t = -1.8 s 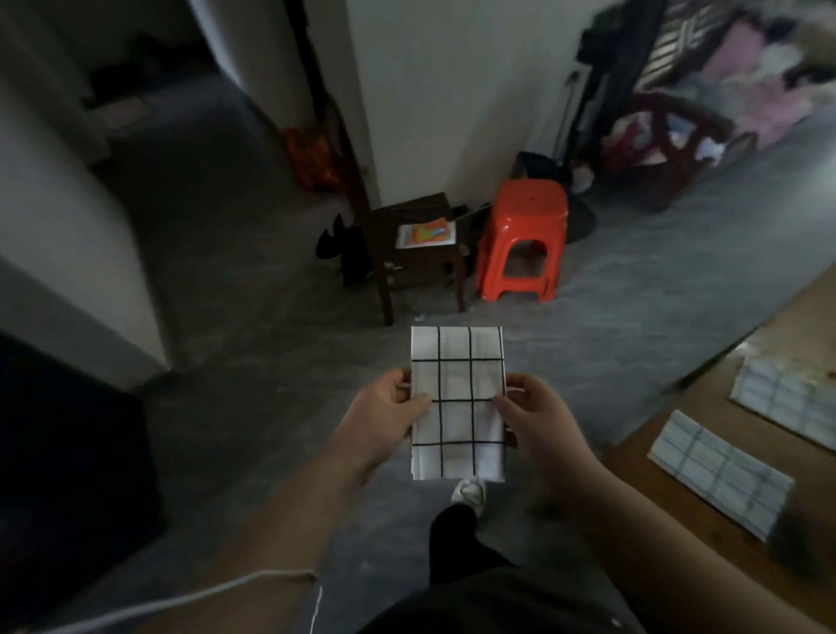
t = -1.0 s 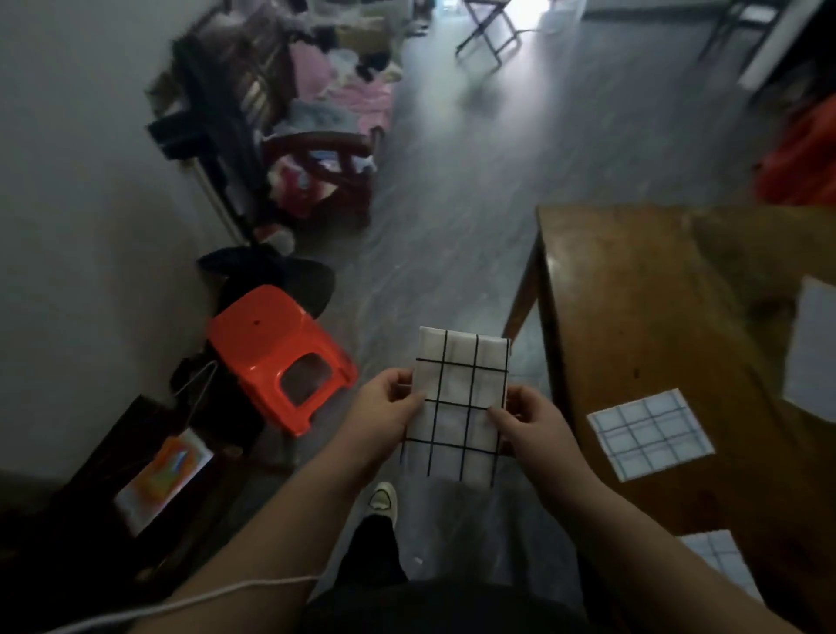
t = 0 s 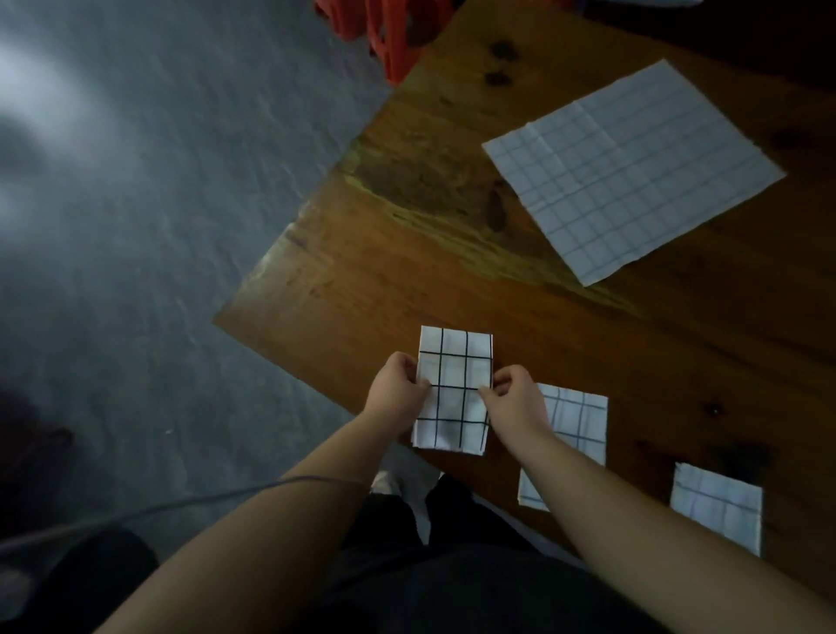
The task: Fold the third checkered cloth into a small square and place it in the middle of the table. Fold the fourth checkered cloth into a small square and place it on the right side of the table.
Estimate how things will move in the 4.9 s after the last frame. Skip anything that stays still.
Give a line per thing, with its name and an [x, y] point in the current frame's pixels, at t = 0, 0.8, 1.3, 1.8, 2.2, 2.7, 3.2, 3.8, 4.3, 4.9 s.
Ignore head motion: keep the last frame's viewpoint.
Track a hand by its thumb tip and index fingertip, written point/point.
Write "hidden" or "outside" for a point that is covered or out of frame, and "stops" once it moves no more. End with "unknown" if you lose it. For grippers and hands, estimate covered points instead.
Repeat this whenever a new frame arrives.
white cloth with black checks: [453, 390] [466, 353] stops
left hand: [426, 378]/[420, 367] [523, 421]/[537, 385] outside outside outside outside outside outside outside [782, 31]/[759, 61]
right hand: [481, 382]/[494, 375] [618, 521]/[642, 498] outside outside outside outside outside outside outside outside/[717, 8]

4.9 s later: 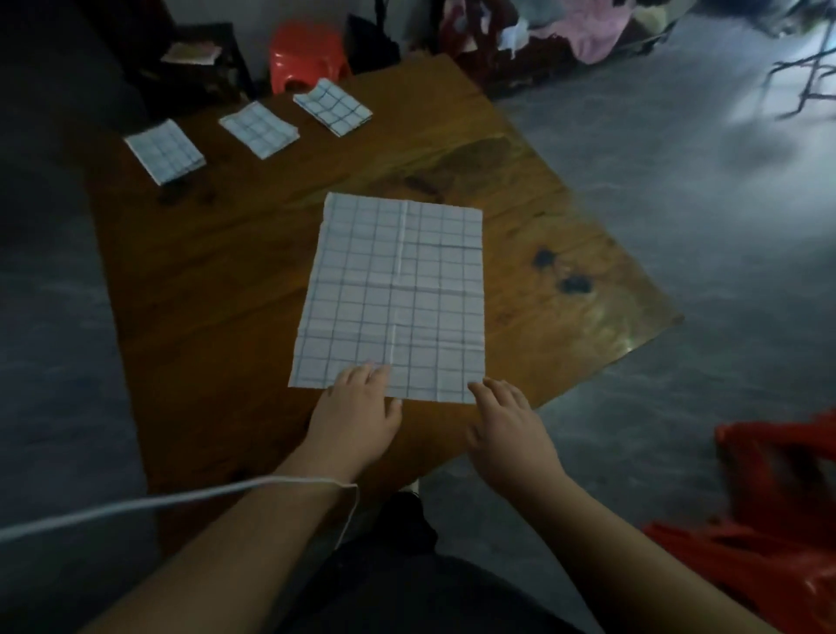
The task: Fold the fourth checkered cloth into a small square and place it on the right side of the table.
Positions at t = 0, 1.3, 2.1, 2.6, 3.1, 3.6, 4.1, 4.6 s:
white cloth with thin grey checks: [395, 295] [414, 347] [417, 349] [441, 373] [470, 398] [437, 371] [433, 351] [434, 353]
left hand: [399, 394]/[386, 357] [465, 391]/[460, 376] [391, 349]/[389, 349] [405, 371]/[407, 373] [401, 359]/[407, 356] [364, 321]/[359, 312] [414, 317]/[399, 287] [365, 335]/[355, 308]
right hand: [466, 417]/[473, 379] [522, 355]/[495, 348] [466, 309]/[458, 309] [503, 308]/[504, 313] [537, 294]/[540, 296] [468, 276]/[460, 275] [426, 308]/[414, 284] [481, 286]/[476, 263]

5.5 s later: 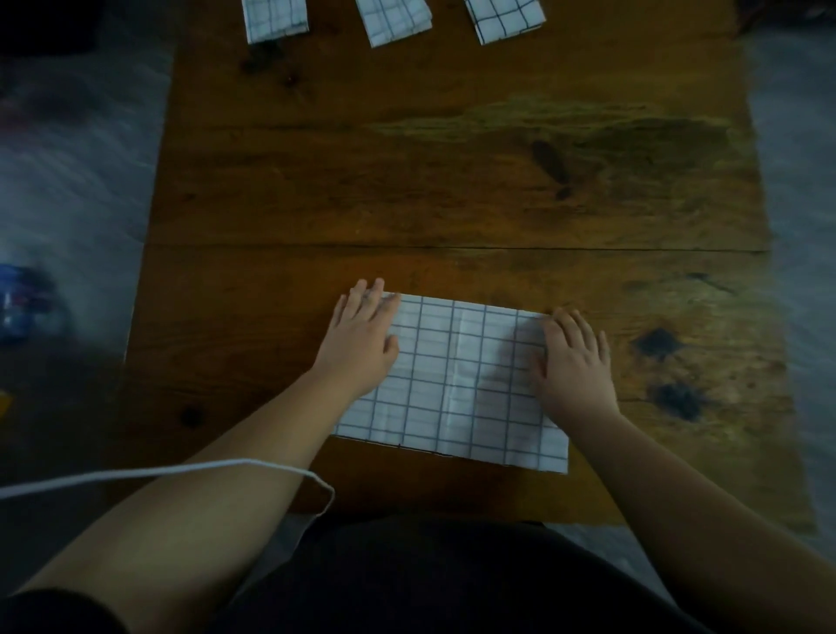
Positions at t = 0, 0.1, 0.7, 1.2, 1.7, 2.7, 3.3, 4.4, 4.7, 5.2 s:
white cloth with thin grey checks: [457, 380] [459, 380] [450, 386] [431, 334] [369, 419] [356, 445] [355, 388] [362, 379] [338, 386] [336, 389]
left hand: [394, 328]/[396, 285] [416, 348]/[423, 305] [426, 417]/[441, 389] [440, 366]/[445, 343] [344, 459]/[338, 435] [286, 552]/[321, 504] [268, 351]/[255, 316] [324, 480]/[327, 425] [346, 495]/[344, 432] [317, 501]/[320, 442]
right hand: [534, 350]/[543, 316] [510, 346]/[512, 310] [524, 366]/[526, 358] [477, 371]/[461, 314] [361, 476]/[353, 448] [443, 528]/[412, 498] [419, 338]/[416, 335] [416, 475]/[423, 421] [356, 490]/[357, 436] [371, 486]/[376, 433]

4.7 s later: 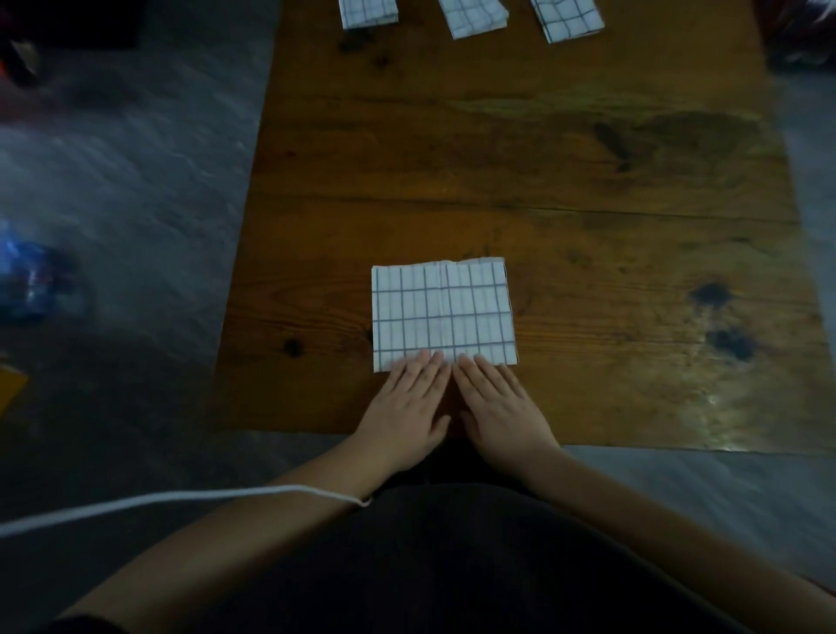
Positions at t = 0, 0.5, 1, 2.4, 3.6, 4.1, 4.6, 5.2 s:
white cloth with thin grey checks: [443, 315] [443, 316] [445, 313] [408, 361] [404, 326] [399, 326] stops
left hand: [449, 413]/[444, 359] [425, 416]/[422, 367] [427, 378]/[434, 358] [333, 396]/[372, 370] [369, 404]/[368, 359] [370, 399]/[372, 358] [353, 383]/[365, 348] [330, 366]/[341, 342]
right hand: [462, 406]/[459, 361] [478, 400]/[477, 357] [475, 362]/[470, 358] [452, 431]/[438, 376] [448, 396]/[451, 352] [420, 394]/[423, 352] [410, 362]/[405, 349] [410, 351]/[405, 352]

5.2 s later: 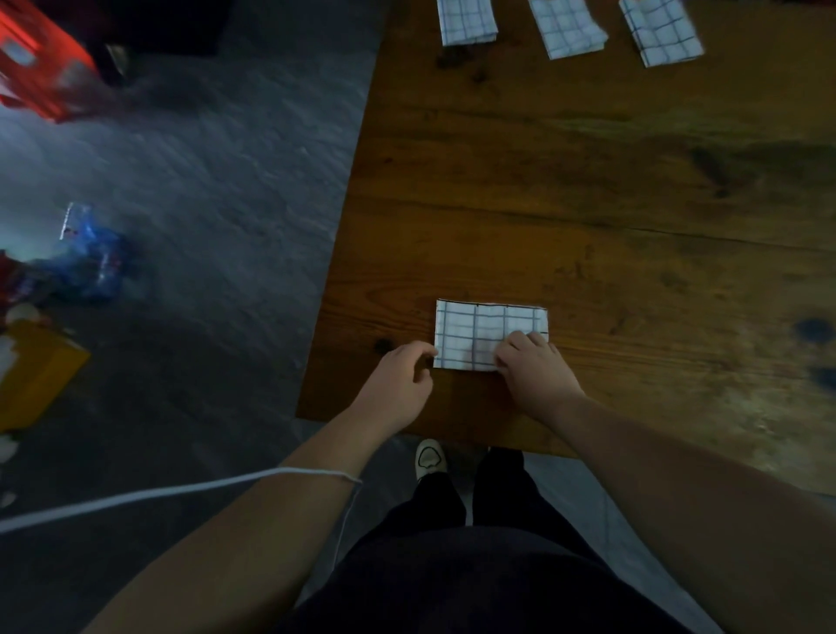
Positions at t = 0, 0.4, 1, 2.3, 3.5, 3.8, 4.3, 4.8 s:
white cloth with thin grey checks: [490, 336] [507, 359] [832, 494] outside outside outside outside outside
left hand: [429, 369]/[439, 346] [474, 359]/[445, 334] outside outside outside outside outside outside
right hand: [503, 361]/[496, 361] [535, 371]/[539, 374] outside outside outside outside outside outside

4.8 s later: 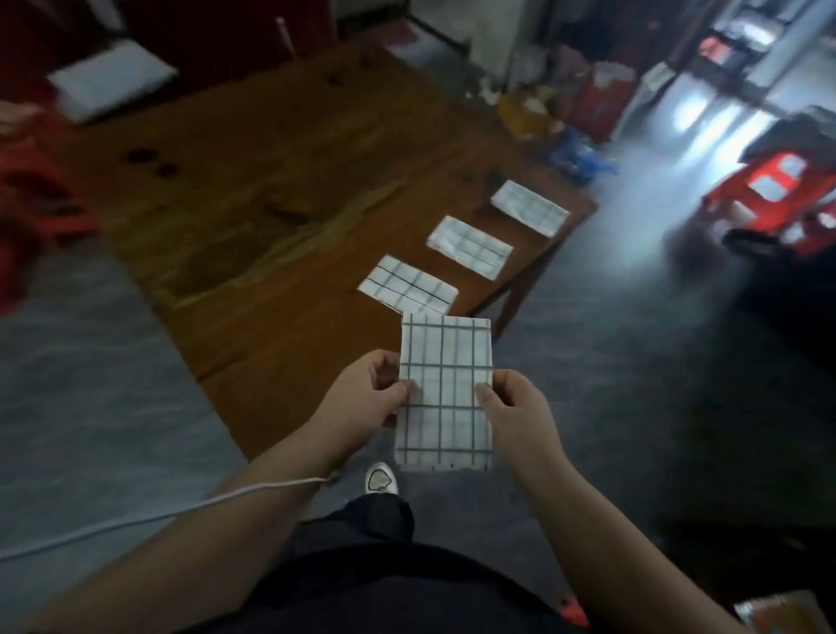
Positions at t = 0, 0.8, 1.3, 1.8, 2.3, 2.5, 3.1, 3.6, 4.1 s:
white cloth with thin grey checks: [445, 392] [360, 323] [333, 344] [322, 353] stops
left hand: [410, 383]/[412, 369] [336, 322]/[328, 324] [309, 346]/[291, 345] [305, 390]/[290, 340] [315, 390]/[294, 343] [314, 387]/[291, 344] [356, 323]/[350, 289] [407, 317]/[387, 285] [409, 324]/[387, 286]
right hand: [481, 385]/[474, 387] [372, 297]/[374, 296] [343, 320]/[343, 313] [353, 358]/[328, 334] [364, 348]/[340, 318] [363, 350]/[341, 323] [406, 290]/[390, 274] [443, 286]/[421, 272] [447, 297]/[423, 273]

